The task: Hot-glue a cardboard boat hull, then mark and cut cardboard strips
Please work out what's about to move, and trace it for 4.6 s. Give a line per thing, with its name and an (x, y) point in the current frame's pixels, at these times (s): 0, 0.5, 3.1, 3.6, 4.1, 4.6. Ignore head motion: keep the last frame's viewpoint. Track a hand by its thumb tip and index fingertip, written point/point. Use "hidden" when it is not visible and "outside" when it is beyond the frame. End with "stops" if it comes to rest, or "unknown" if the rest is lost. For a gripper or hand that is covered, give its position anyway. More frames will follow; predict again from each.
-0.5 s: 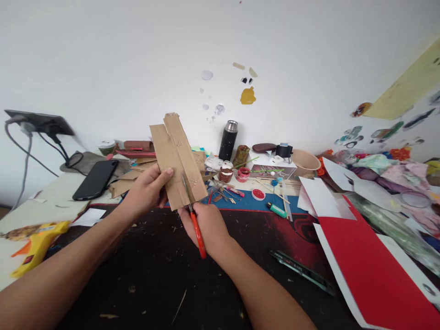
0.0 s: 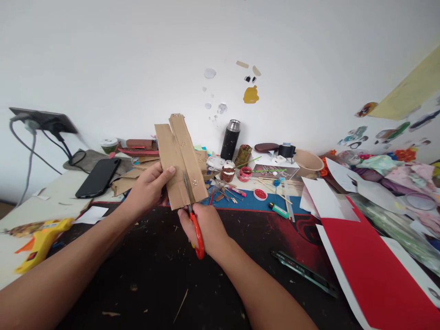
red and yellow handled scissors: (192, 215) (181, 226) (214, 192) (206, 198) (187, 212) (185, 215)
brown cardboard strip: (177, 164) (123, 132) (183, 172) (148, 147) (154, 150) (154, 149)
left hand: (181, 166)/(174, 175) (134, 143)/(127, 148) unknown
right hand: (177, 213)/(183, 222) (167, 227)/(173, 225) (197, 186)/(205, 193) (190, 193)/(190, 197) (168, 217)/(172, 214) (164, 235)/(169, 217)

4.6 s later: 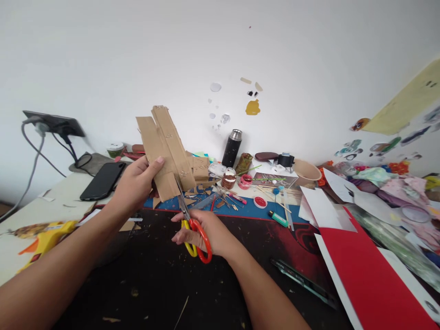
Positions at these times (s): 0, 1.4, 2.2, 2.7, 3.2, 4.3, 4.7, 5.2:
red and yellow handled scissors: (188, 220) (194, 218) (199, 218) (197, 218) stops
brown cardboard strip: (162, 156) (179, 171) (181, 173) (181, 172) (181, 172) (182, 173) (181, 173) (179, 171)
left hand: (170, 158)/(166, 165) (187, 173)/(178, 181) (188, 176)/(179, 185) (187, 177)/(181, 185) (186, 177)/(181, 185) (186, 177)/(180, 186) (187, 177)/(179, 186) (178, 165)/(173, 173)
right hand: (169, 239)/(172, 222) (167, 234)/(175, 218) (176, 213)/(190, 226) (177, 212)/(193, 227) (176, 212)/(191, 227) (176, 213)/(190, 227) (176, 214)/(190, 227) (171, 221)/(182, 224)

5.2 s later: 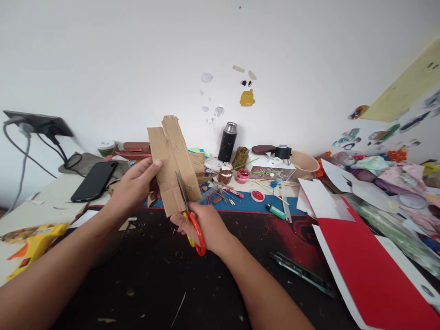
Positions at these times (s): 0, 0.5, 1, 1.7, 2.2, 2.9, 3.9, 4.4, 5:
brown cardboard strip: (170, 168) (169, 169) (166, 168) (168, 172) (164, 170) (168, 174) (168, 176) stops
right hand: (165, 219)/(178, 221) (157, 241)/(178, 227) (160, 222)/(167, 223) (164, 218)/(175, 222) (159, 227)/(172, 221) (162, 221)/(171, 224) (171, 212)/(185, 226) unknown

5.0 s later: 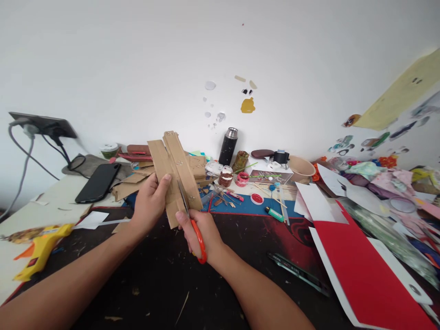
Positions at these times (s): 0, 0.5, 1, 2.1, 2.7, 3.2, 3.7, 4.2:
left hand: (172, 173)/(174, 176) (173, 172)/(174, 177) (174, 171)/(174, 175) (181, 175)/(178, 180) stops

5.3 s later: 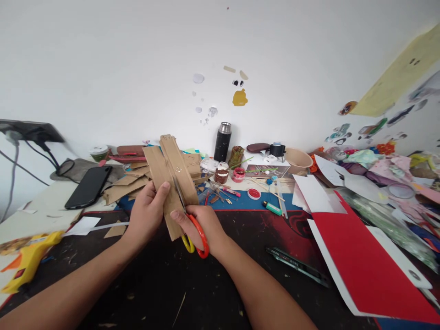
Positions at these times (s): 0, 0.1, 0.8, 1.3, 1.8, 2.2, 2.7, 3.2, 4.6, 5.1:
red and yellow handled scissors: (187, 214) (187, 214) (186, 217) (186, 218) (187, 216) (186, 217) (187, 216) (187, 217) hidden (199, 202)
brown cardboard strip: (166, 187) (166, 187) (166, 190) (166, 191) (166, 188) (165, 194) (168, 199) (168, 200) (167, 199) (148, 181)
left hand: (171, 179)/(171, 184) (171, 180)/(171, 185) (172, 182)/(172, 186) (173, 183)/(172, 187) (167, 170)/(167, 185) (167, 174)/(170, 184) (172, 178)/(173, 189) (172, 178)/(173, 189) (173, 176)/(170, 185) (149, 155)/(150, 165)
right hand: (165, 214)/(186, 228) (166, 214)/(187, 228) (167, 210)/(180, 231) (166, 210)/(177, 233) (168, 210)/(181, 227) (163, 218)/(185, 231) stops

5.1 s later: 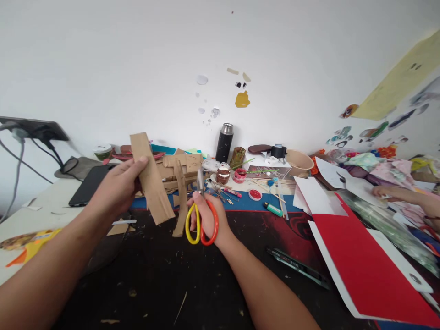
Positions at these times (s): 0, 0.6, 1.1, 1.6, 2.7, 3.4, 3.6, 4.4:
brown cardboard strip: (151, 180) (187, 185) (200, 183) (200, 183) (193, 184) (181, 210) (183, 216) (164, 228)
ragged narrow cardboard offcut: (181, 197) (181, 197) (185, 189) (185, 187) (196, 157) stops
left hand: (153, 154)/(154, 165) (170, 170)/(175, 186) (186, 197)/(179, 202) (189, 194)/(180, 204) (196, 177)/(194, 184) (193, 192)/(182, 194) (192, 187)/(184, 195) (187, 185)/(178, 194)
right hand: (192, 189)/(188, 205) (182, 198)/(190, 207) (198, 188)/(202, 201) (195, 190)/(199, 200) (188, 192)/(195, 203) (189, 192)/(194, 203) (192, 192)/(196, 201) (188, 195)/(192, 203)

